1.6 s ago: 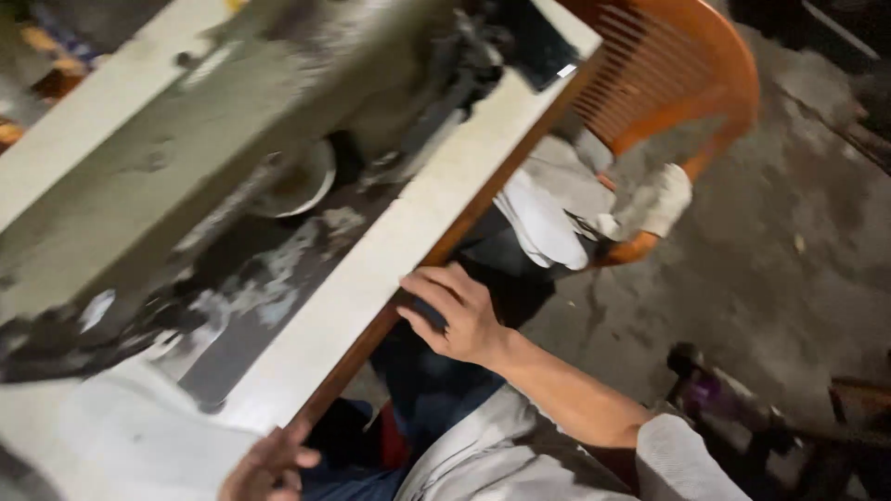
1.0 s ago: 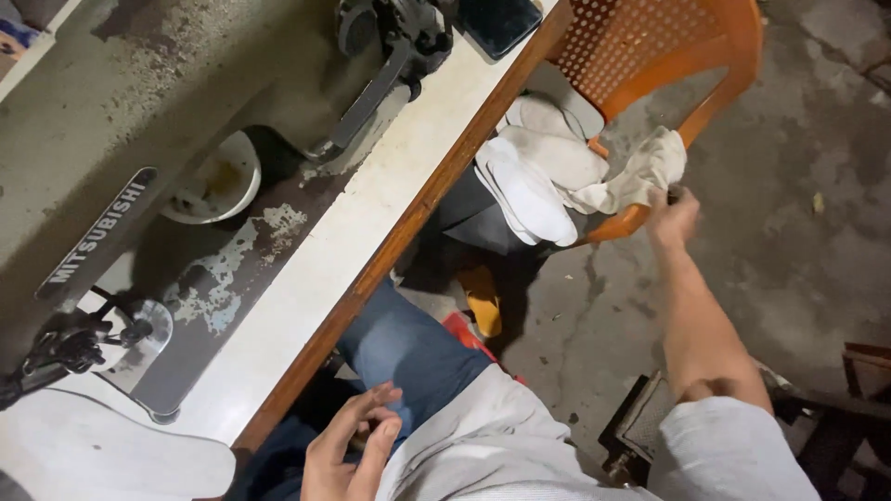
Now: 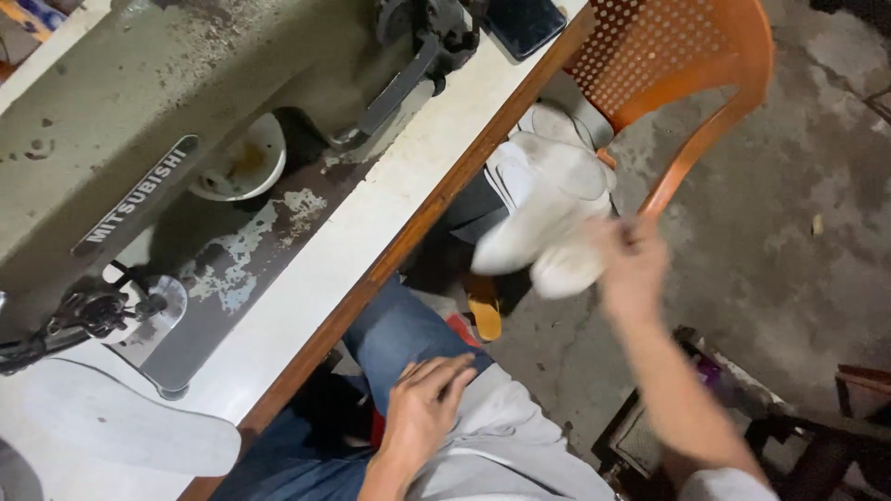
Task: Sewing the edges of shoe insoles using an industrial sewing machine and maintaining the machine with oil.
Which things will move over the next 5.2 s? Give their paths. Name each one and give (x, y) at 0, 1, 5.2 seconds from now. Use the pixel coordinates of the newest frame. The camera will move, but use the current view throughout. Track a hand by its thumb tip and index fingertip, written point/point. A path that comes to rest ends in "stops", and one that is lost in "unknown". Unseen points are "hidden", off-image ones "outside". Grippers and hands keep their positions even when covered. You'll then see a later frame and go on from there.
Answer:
off-white cloth rag: (543, 242) (643, 163) hidden
white insole with a small dark spot: (118, 420) (103, 429) (201, 402)
left hand: (470, 373)/(470, 360) (163, 460)/(107, 445) (206, 430)/(152, 365)
right hand: (589, 222)/(599, 240) (641, 183)/(657, 173) unknown

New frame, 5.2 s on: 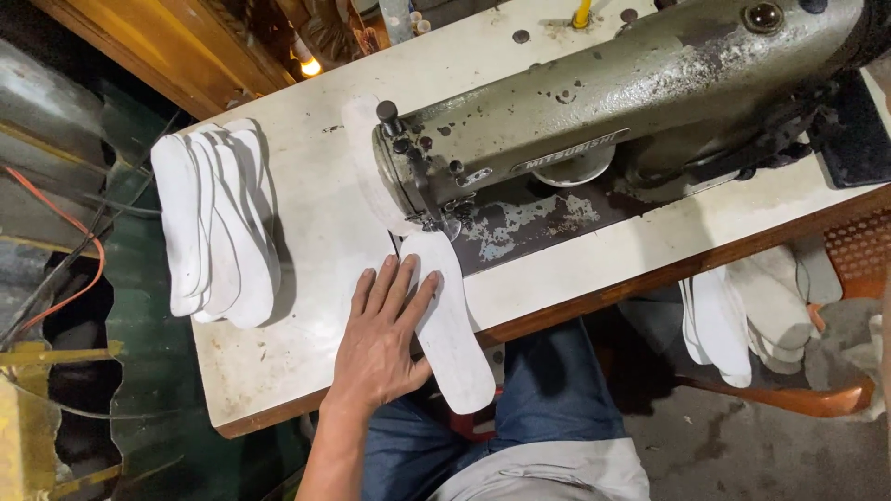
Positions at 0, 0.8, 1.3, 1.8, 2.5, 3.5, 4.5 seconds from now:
white insole with a small dark spot: (445, 320) (446, 315) (442, 299) (438, 295) (435, 284) (427, 277) (434, 245)
greyish-white insole: (368, 164) (368, 164) (368, 164) (339, 139) (317, 148) (208, 249) (208, 249)
left hand: (446, 343)/(438, 274) (440, 344)/(438, 276) (399, 317)/(411, 269) (374, 220)/(373, 190) (348, 212)/(302, 182) (385, 313)/(375, 273) (448, 299)/(415, 245)

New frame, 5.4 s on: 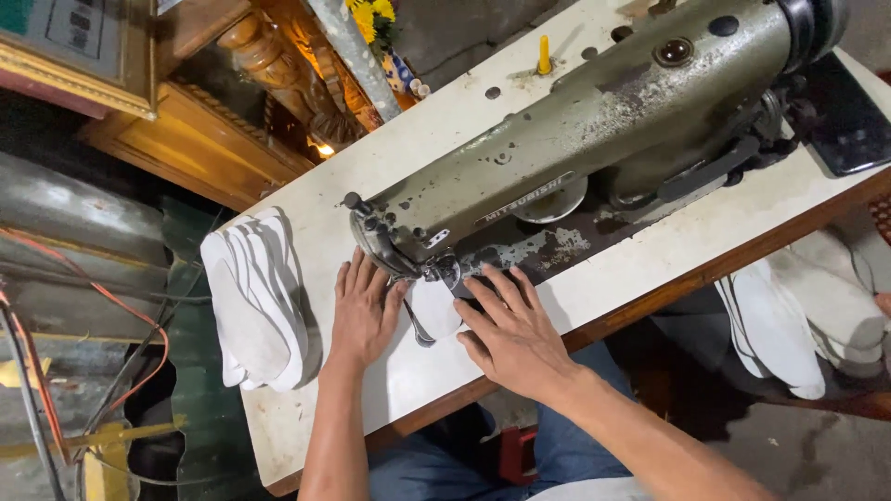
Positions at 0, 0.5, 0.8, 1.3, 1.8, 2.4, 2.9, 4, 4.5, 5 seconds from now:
white insole with a small dark spot: (422, 283) (416, 286) (418, 286) (418, 285) (410, 281) (376, 292) (399, 338) (433, 345) (435, 339) (435, 332)
left hand: (404, 286)/(394, 253) (404, 284)/(394, 262) (403, 286)/(395, 261) (404, 286)/(394, 260) (400, 287)/(386, 268) (405, 335)/(390, 303) (454, 374)/(422, 345) (455, 424)/(439, 399) (459, 410)/(442, 385) (462, 398)/(446, 374)

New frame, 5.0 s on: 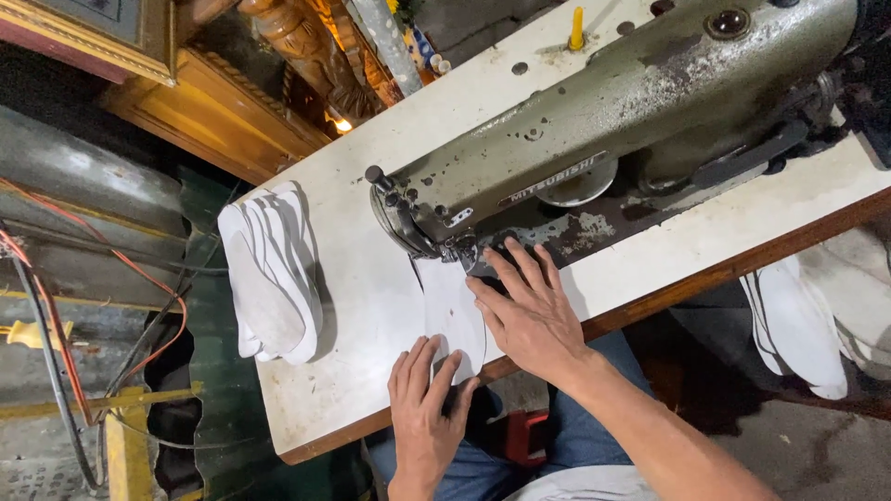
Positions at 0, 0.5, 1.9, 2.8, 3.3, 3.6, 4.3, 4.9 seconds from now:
white insole with a small dark spot: (451, 313) (449, 307) (448, 288) (443, 286) (442, 283) (435, 277) (433, 275) (401, 251)
left hand: (475, 381)/(460, 356) (477, 371)/(461, 347) (464, 345)/(443, 301) (454, 337)/(432, 293) (453, 318)/(429, 274) (407, 271)/(410, 240) (418, 270)/(417, 239) (421, 272)/(408, 248)

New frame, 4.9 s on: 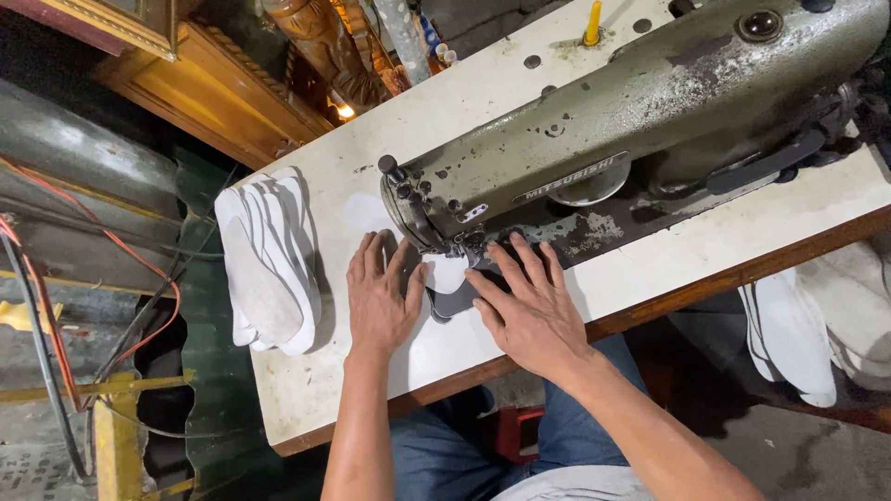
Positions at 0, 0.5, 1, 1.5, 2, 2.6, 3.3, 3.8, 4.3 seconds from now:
white insole with a small dark spot: (404, 244) (398, 258) (394, 268) (408, 292) (429, 312) (452, 326) (462, 315) (459, 306) (457, 299)
left hand: (423, 266)/(410, 241) (424, 272)/(406, 249) (421, 280)/(404, 259) (429, 316)/(413, 290) (461, 348)/(442, 318) (485, 399)/(463, 360) (506, 385)/(489, 349) (499, 370)/(483, 340) (497, 360)/(479, 325)
right hand: (478, 301)/(469, 276) (479, 302)/(472, 277) (480, 302)/(471, 277) (484, 303)/(471, 272) (484, 303)/(471, 273) (487, 304)/(471, 275) (500, 300)/(478, 282) stops

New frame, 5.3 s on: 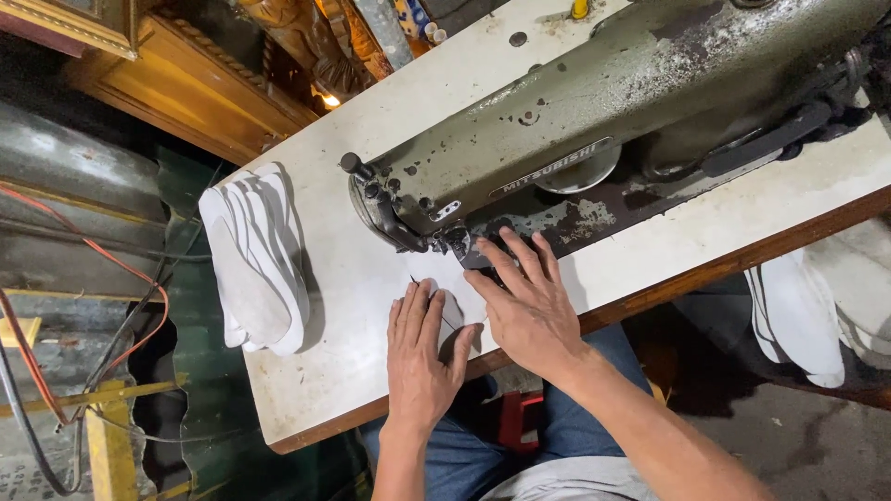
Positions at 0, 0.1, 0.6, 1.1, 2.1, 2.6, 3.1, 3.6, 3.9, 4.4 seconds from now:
white insole with a small dark spot: (434, 281) (434, 281) (435, 273) (436, 269) (425, 255) (390, 220) (373, 238) (371, 273) (399, 293) (435, 317)
left hand: (474, 331)/(443, 293) (473, 328)/(441, 291) (459, 317)/(431, 274) (451, 302)/(424, 262) (410, 253)/(408, 217) (402, 251)/(398, 224) (393, 278)/(389, 252) (410, 314)/(397, 289) (420, 331)/(404, 305) (470, 360)/(442, 330)
right hand: (489, 294)/(467, 275) (487, 293)/(468, 274) (480, 295)/(469, 275) (476, 296)/(470, 288) (461, 298)/(456, 272) (452, 304)/(449, 272) (454, 306)/(450, 273) (458, 305)/(451, 272) (464, 304)/(454, 268) (472, 299)/(457, 272)

